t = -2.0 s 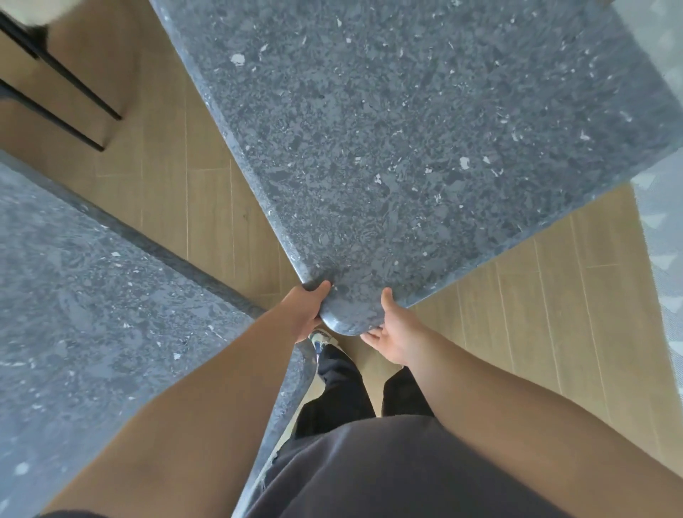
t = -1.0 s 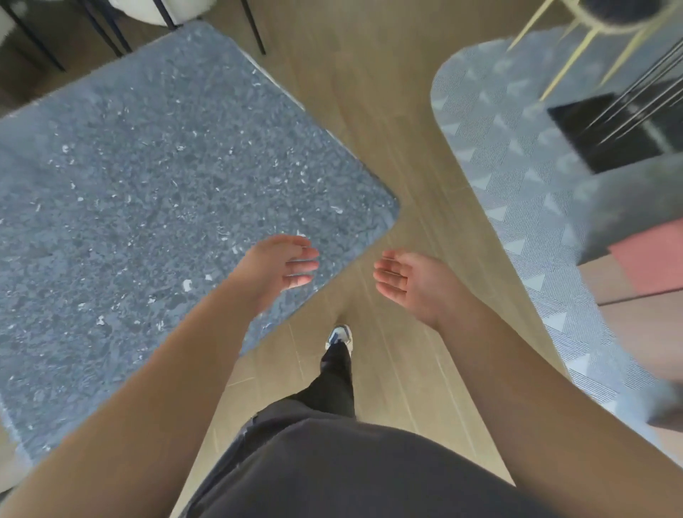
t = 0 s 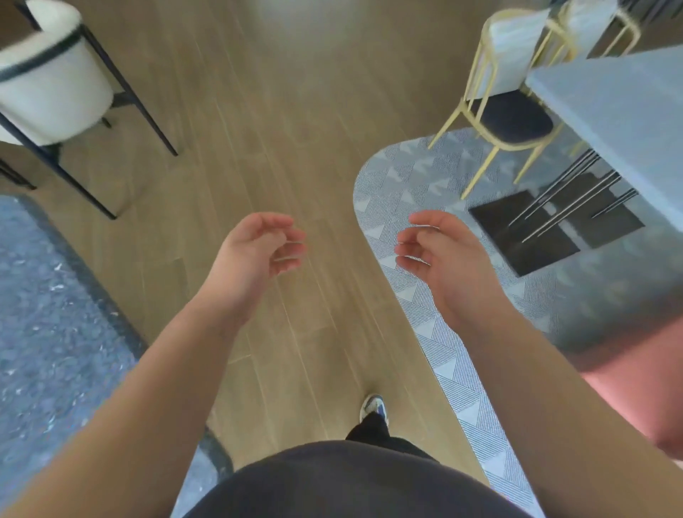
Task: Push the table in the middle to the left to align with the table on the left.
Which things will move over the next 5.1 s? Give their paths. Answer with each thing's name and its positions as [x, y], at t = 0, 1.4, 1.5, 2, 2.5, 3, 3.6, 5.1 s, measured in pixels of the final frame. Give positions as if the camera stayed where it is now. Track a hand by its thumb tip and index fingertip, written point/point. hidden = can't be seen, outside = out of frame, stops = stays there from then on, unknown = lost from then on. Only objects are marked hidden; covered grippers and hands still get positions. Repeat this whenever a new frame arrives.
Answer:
dark grey speckled square stone-top table: [37, 374] [37, 374] [37, 374] [37, 374] [37, 374] [37, 374] [37, 374] [73, 436]
left hand: [277, 239]/[290, 223] outside outside outside outside outside outside outside
right hand: [418, 240]/[409, 220] outside outside outside outside outside outside outside

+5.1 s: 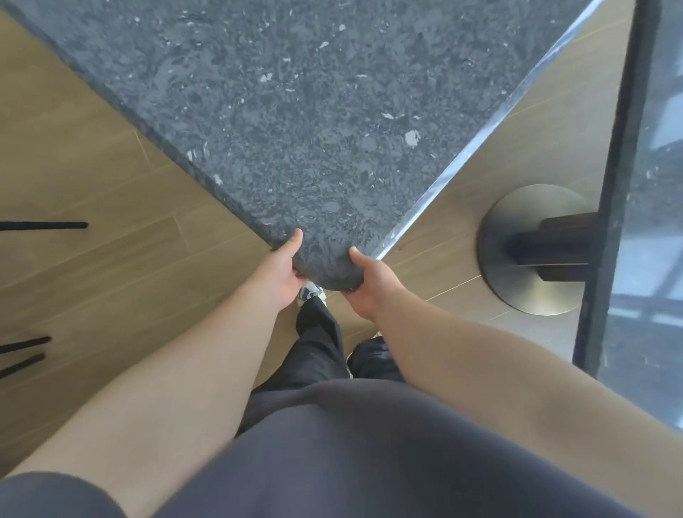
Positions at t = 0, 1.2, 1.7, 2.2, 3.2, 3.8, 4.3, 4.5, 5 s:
dark grey speckled square stone-top table: [304, 64] [348, 49] [332, 43] [335, 37] [376, 35] [385, 34] [380, 34] [375, 34] [393, 29]
left hand: [302, 229]/[307, 235] [429, 243]/[430, 248] [380, 228]/[380, 231] [369, 212]/[371, 221] [452, 206]/[453, 217] [438, 216]/[439, 248] [400, 194]/[398, 206] [397, 193]/[395, 205] [435, 195]/[439, 210]
right hand: [345, 250]/[341, 256] [469, 248]/[462, 251] [467, 259]/[452, 266] [450, 247]/[438, 261] [539, 230]/[525, 243] [531, 216]/[495, 236] [509, 215]/[491, 223] [512, 213]/[481, 232] [540, 213]/[521, 225]

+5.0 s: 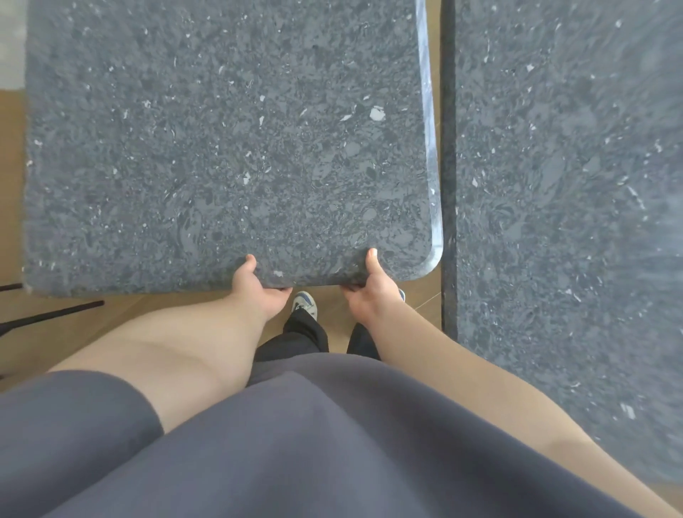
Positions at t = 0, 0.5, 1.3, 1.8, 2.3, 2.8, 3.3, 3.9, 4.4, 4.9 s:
dark grey speckled square stone-top table: [229, 107] [219, 107] [187, 124] [181, 134] [202, 138] [178, 129] [174, 135] [170, 183] [184, 228] [192, 212]
left hand: [258, 253]/[273, 263] [257, 253]/[275, 271] [196, 258]/[218, 262] [202, 260]/[219, 261] [194, 295]/[210, 295] [194, 294]/[208, 291] [183, 289]/[195, 287] [180, 292]/[192, 295] [192, 352]/[204, 346] [191, 351]/[204, 347]
right hand: [360, 248]/[356, 260] [365, 248]/[364, 261] [362, 246]/[355, 255] [356, 254]/[354, 259] [353, 299]/[344, 303] [352, 300]/[348, 297] [346, 295]/[347, 292] [341, 304]/[338, 300] [357, 365]/[350, 357] [360, 364]/[350, 355]

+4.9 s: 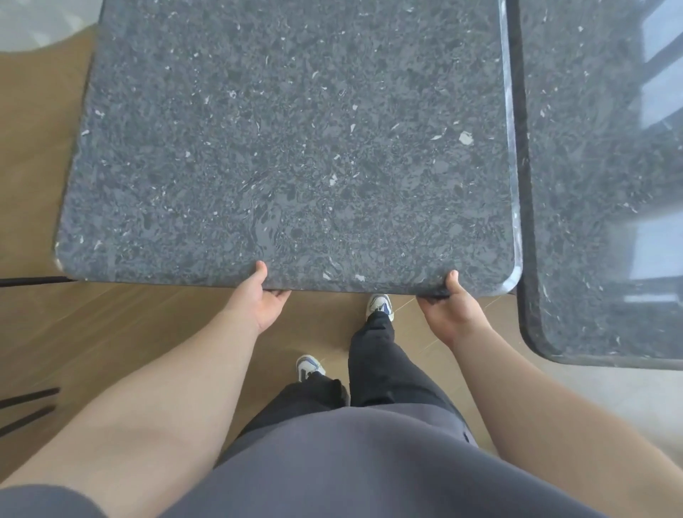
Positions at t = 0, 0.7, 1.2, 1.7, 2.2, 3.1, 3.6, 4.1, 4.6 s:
dark grey speckled square stone-top table: [299, 107] [300, 111] [299, 107] [300, 111] [294, 96] [291, 108] [299, 112] [294, 111] [291, 132]
left hand: [267, 262]/[275, 264] [267, 262]/[276, 261] [266, 262]/[275, 263] [265, 262]/[275, 264] [269, 261]/[273, 262] [267, 293]/[274, 294] [263, 296]/[273, 296] [266, 293]/[274, 293] [264, 320]/[272, 320]
right hand: [445, 271]/[426, 272] [444, 268]/[426, 272] [442, 270]/[428, 278] [444, 272]/[427, 273] [444, 269]/[432, 270] [445, 306]/[431, 305] [445, 306]/[429, 303] [445, 306]/[430, 304] [446, 333]/[427, 331]

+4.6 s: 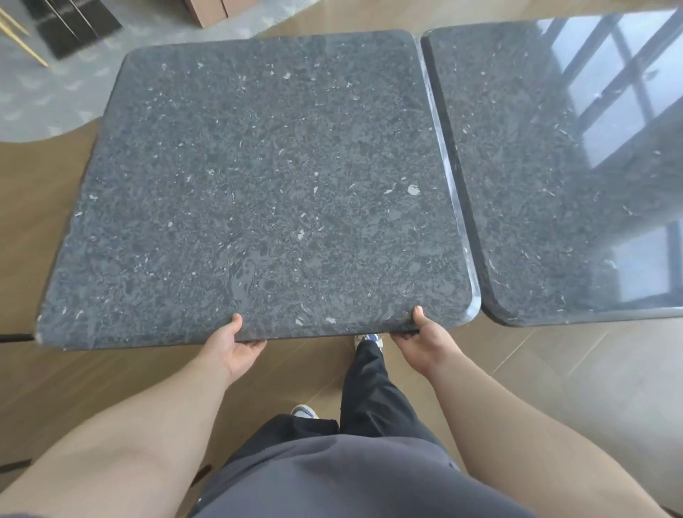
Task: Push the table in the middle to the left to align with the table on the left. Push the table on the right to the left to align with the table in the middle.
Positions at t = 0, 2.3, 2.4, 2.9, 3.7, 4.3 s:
dark grey speckled square stone-top table: [267, 169] [270, 188] stops
left hand: [245, 314]/[252, 317] [124, 360]/[143, 355] [98, 364]/[118, 356] [5, 316]/[18, 307] outside outside
right hand: [409, 306]/[394, 310] [361, 316]/[373, 316] [345, 301]/[356, 299] [245, 258]/[253, 262] [67, 313]/[74, 290] outside

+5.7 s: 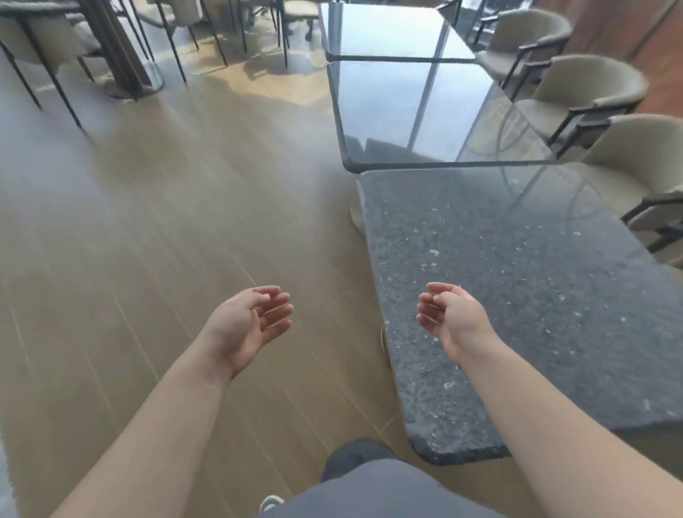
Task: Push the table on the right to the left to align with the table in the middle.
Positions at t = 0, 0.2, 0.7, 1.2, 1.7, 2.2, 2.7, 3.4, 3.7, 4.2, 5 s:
dark grey speckled square stone-top table: [518, 272] [518, 272] [518, 272] [518, 272] [518, 272] [495, 285] [508, 283] [498, 286] [501, 285] [498, 286] [492, 286]
left hand: [265, 299]/[279, 292] [275, 254]/[288, 251] [314, 176]/[324, 174] [334, 168]/[339, 174] [358, 187]/[352, 197] [377, 192]/[376, 200] [374, 192]/[372, 197] [371, 195]/[370, 203] [372, 195]/[371, 204] [359, 196]/[357, 203] [355, 196]/[353, 203]
right hand: [437, 302]/[428, 289] [430, 288]/[422, 276] [380, 223]/[376, 214] [357, 218]/[361, 210] [358, 236]/[357, 246] [397, 265]/[390, 272] [395, 269]/[389, 271] [389, 270]/[386, 273] [390, 271]/[386, 275] [375, 274]/[374, 277] [370, 272]/[369, 275]

